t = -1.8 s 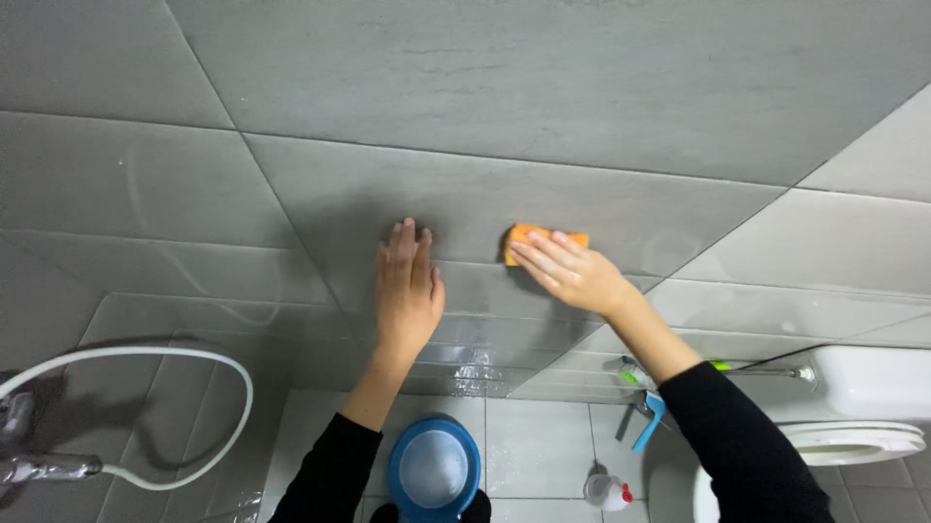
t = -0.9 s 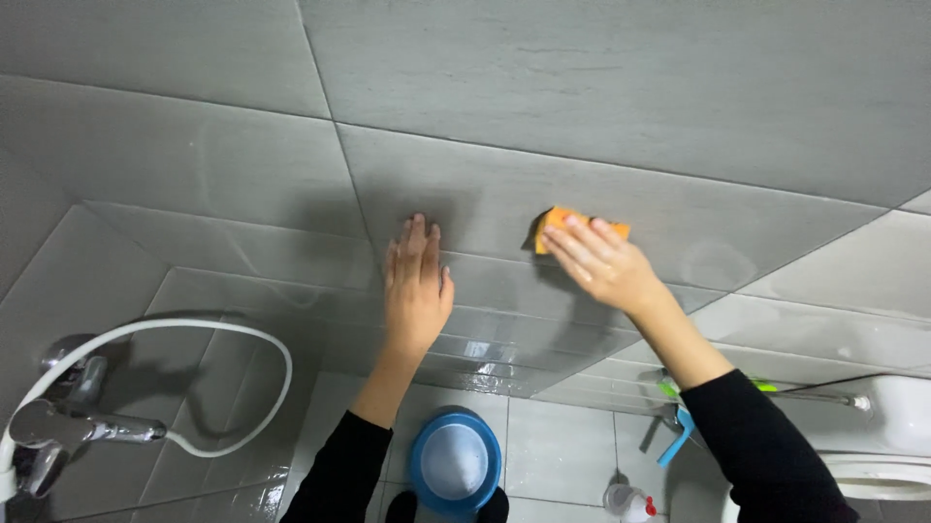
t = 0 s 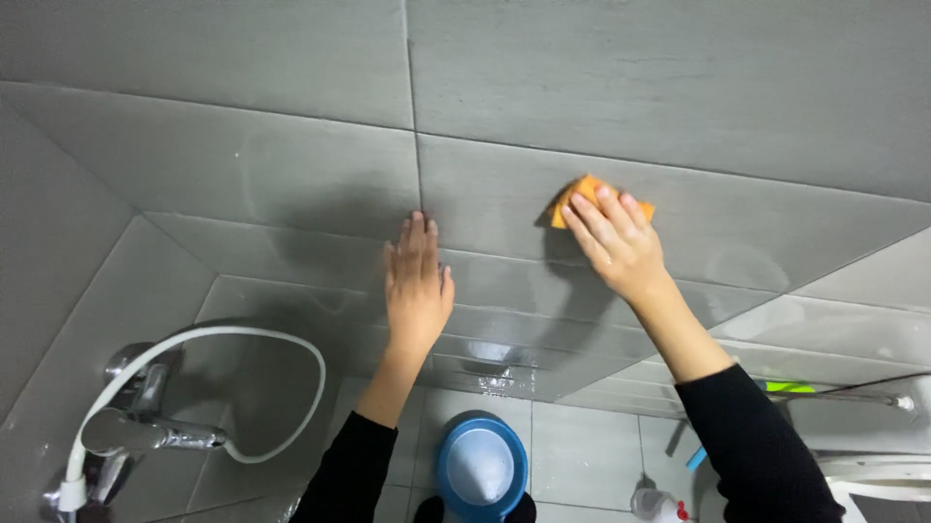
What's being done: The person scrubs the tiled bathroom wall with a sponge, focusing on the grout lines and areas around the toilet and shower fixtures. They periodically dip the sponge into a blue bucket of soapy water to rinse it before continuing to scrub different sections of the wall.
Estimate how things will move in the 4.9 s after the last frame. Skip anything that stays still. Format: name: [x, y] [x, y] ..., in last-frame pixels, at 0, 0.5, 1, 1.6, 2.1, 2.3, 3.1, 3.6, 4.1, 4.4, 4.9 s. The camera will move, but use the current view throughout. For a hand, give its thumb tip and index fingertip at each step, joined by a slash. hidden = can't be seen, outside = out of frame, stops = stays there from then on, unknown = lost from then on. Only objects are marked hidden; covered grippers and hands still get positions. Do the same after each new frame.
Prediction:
orange sponge: [599, 205] [547, 249] [512, 208] [543, 219] [482, 250] [519, 230] [467, 196] [373, 195] [361, 174] [310, 210] [317, 163]
left hand: [449, 270]/[430, 225] [438, 274]/[432, 227] [438, 284]/[432, 228] [434, 287]/[417, 237] [413, 307]/[383, 260] [409, 300]/[376, 254] [344, 257]/[302, 210] [327, 259]/[282, 214] [302, 270]/[254, 229] [290, 279]/[242, 237] [266, 282]/[214, 247]
right hand: [582, 225]/[567, 205] [543, 273]/[522, 250] [501, 234]/[484, 210] [532, 244]/[513, 221] [487, 278]/[462, 257] [517, 254]/[492, 235] [464, 225]/[437, 204] [383, 232]/[350, 207] [368, 214]/[330, 182] [326, 245]/[292, 220] [326, 204]/[287, 174]

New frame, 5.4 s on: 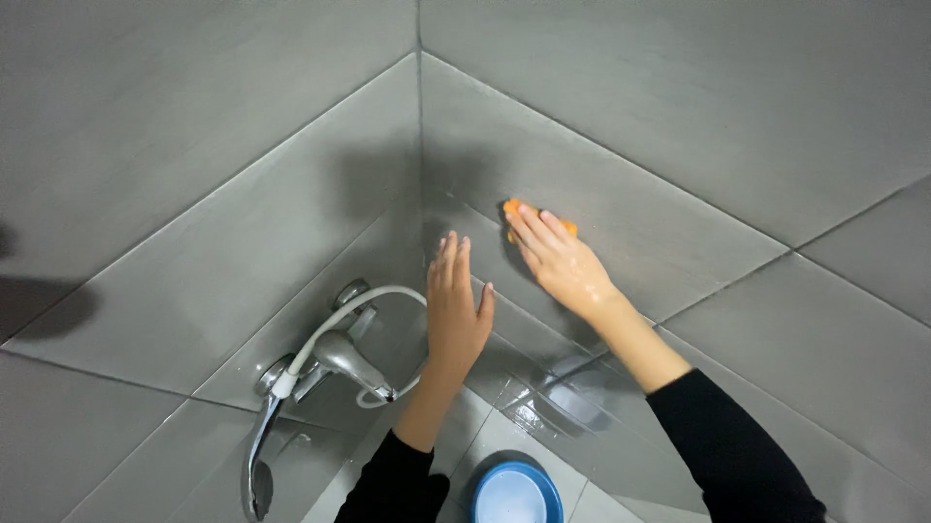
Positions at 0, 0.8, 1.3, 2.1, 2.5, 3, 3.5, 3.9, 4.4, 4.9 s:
orange sponge: [535, 224] [529, 152] [549, 168] [520, 186] [455, 86] [436, 128] [425, 159] [381, 117] [407, 141] [351, 212]
left hand: [488, 284]/[464, 239] [460, 276]/[435, 229] [432, 263]/[407, 218] [417, 261]/[395, 219] [410, 255]/[388, 211] [402, 259]/[378, 217] [377, 274]/[357, 236] [336, 293]/[317, 256] [325, 306]/[306, 269] [324, 308]/[304, 274]
right hand: [533, 261]/[518, 229] [517, 190]/[504, 152] [532, 197]/[522, 167] [505, 216]/[495, 187] [440, 112]/[426, 80] [429, 165]/[417, 136] [416, 179]/[421, 153] [383, 143]/[375, 108] [411, 154]/[406, 117] [364, 239]/[339, 221]

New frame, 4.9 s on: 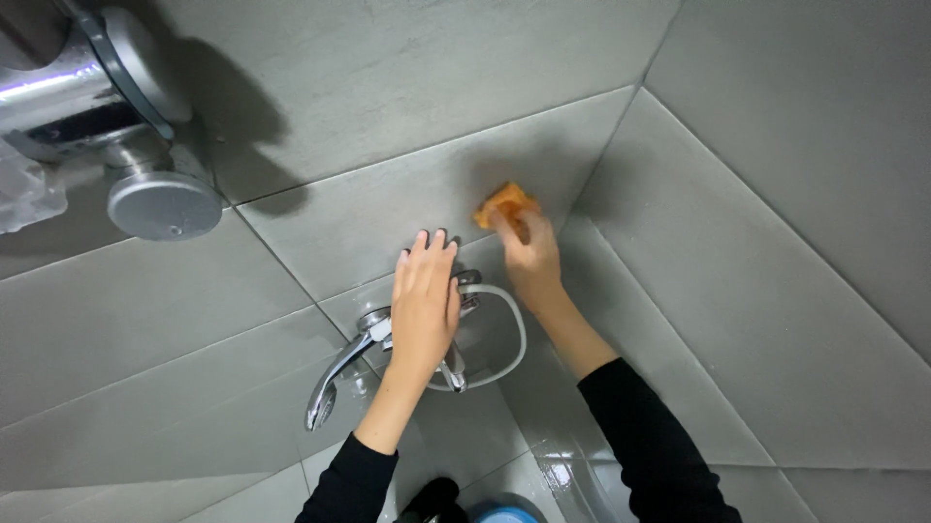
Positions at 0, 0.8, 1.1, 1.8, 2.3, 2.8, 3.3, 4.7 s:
orange sponge: [505, 208] [509, 215] [493, 161] [480, 162] [465, 213] [404, 241] [379, 191] [272, 226]
left hand: [452, 281]/[450, 245] [432, 287]/[432, 252] [416, 292]/[413, 255] [395, 298]/[390, 260] [375, 304]/[365, 266] [342, 311]/[313, 277] [327, 328]/[286, 288] [214, 345]/[167, 310]
right hand: [504, 236]/[492, 212] [514, 241]/[498, 222] [497, 191]/[487, 162] [486, 195]/[471, 166] [466, 245]/[447, 225] [415, 273]/[391, 254] [379, 237]/[357, 204] [292, 265]/[244, 245]

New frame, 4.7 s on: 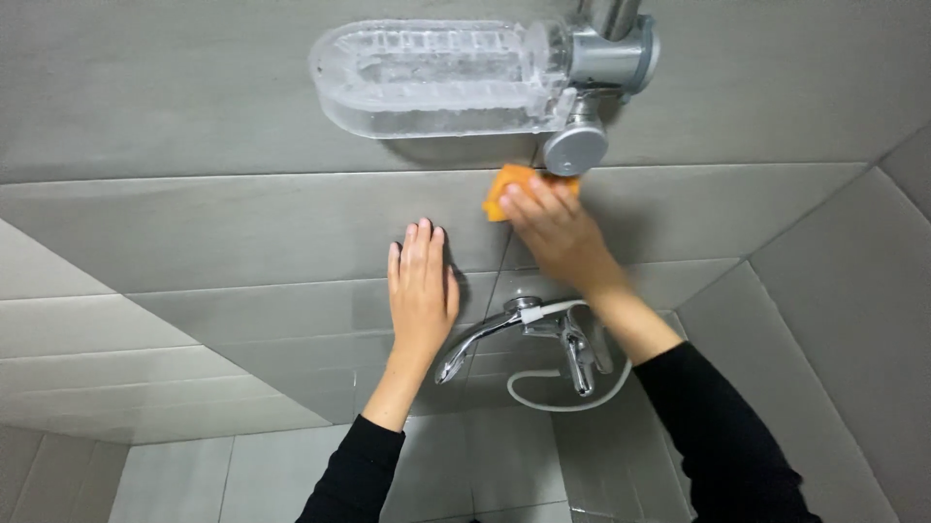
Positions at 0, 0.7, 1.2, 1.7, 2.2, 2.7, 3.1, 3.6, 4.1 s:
orange sponge: [527, 192] [486, 195] [468, 248] [374, 231] [407, 212] [363, 266] [279, 210] [324, 257] [224, 262]
left hand: [447, 270]/[435, 231] [397, 276]/[376, 239] [346, 276]/[319, 239] [312, 283]/[281, 246] [284, 291]/[254, 255] [235, 297]/[200, 262] [202, 309]/[165, 274] [155, 311]/[114, 276] [152, 313]/[114, 275]
right hand: [523, 227]/[504, 200] [485, 233]/[469, 200] [462, 285]/[449, 256] [375, 262]/[357, 232] [414, 240]/[385, 218] [373, 296]/[348, 280] [286, 239]/[255, 212] [329, 283]/[301, 268] [226, 289]/[199, 268]

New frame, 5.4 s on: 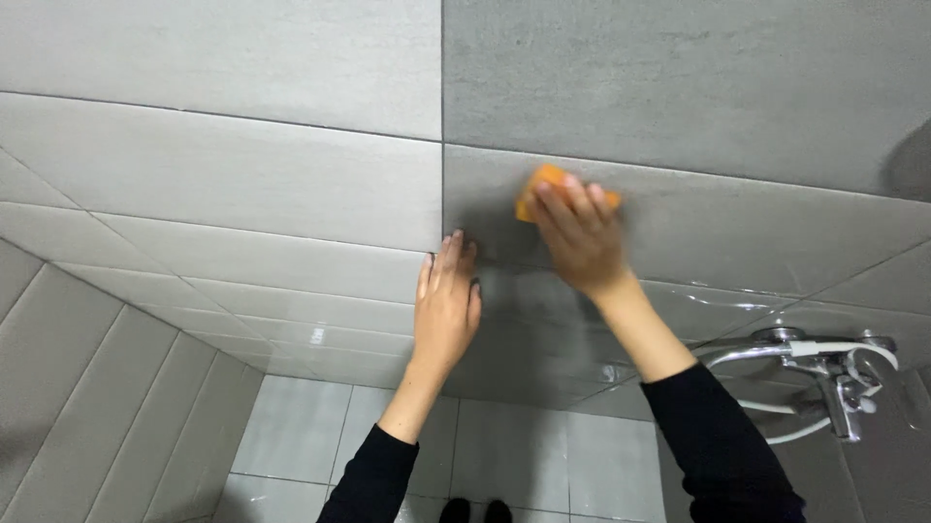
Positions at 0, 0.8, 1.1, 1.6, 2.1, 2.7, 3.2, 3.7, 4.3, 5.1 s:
orange sponge: [561, 195] [514, 204] [471, 241] [519, 204] [451, 242] [361, 210] [372, 191] [336, 232] [254, 214] [225, 212]
left hand: [473, 288]/[469, 244] [436, 311]/[430, 269] [434, 334]/[426, 287] [433, 347]/[419, 307] [402, 316]/[385, 275] [338, 291]/[322, 252] [293, 274]/[275, 241] [246, 267]/[227, 234] [206, 268]/[184, 232] [182, 277]/[162, 244]
right hand: [552, 222]/[530, 195] [502, 235]/[483, 208] [468, 270]/[444, 244] [508, 235]/[487, 211] [450, 271]/[426, 247] [366, 239]/[336, 213] [370, 221]/[343, 201] [342, 259]/[313, 244] [264, 249]/[233, 229] [238, 246]/[204, 225]

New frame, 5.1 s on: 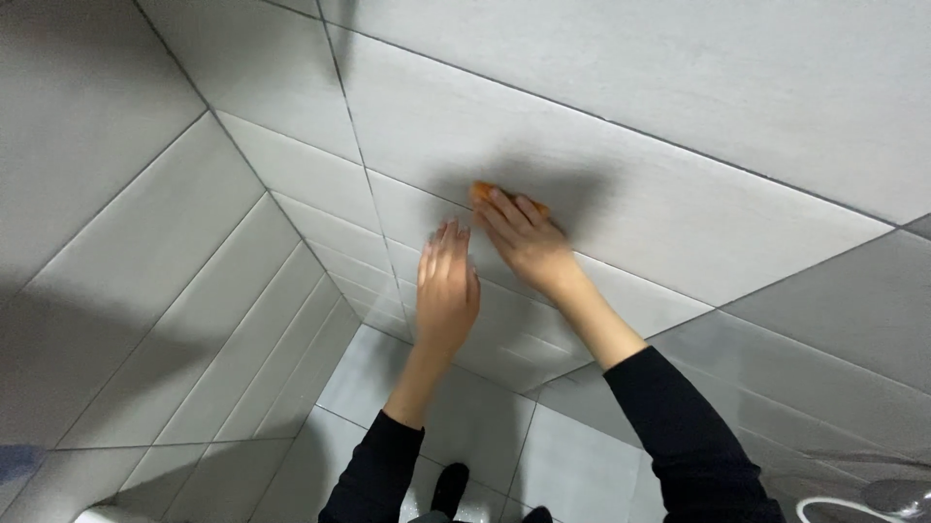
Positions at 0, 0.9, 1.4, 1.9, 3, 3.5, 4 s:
orange sponge: [505, 205] [515, 251] [465, 218] [464, 220] [393, 220] [477, 253] [474, 268]
left hand: [470, 266]/[465, 230] [444, 284]/[437, 245] [409, 298]/[399, 260] [387, 291]/[372, 252] [367, 300]/[353, 265] [384, 301]/[373, 265] [420, 304]/[412, 270]
right hand: [503, 241]/[482, 213] [506, 279]/[490, 255] [466, 242]/[445, 224] [459, 250]/[442, 229] [399, 243]/[378, 223] [474, 271]/[455, 255] [476, 291]/[460, 271]

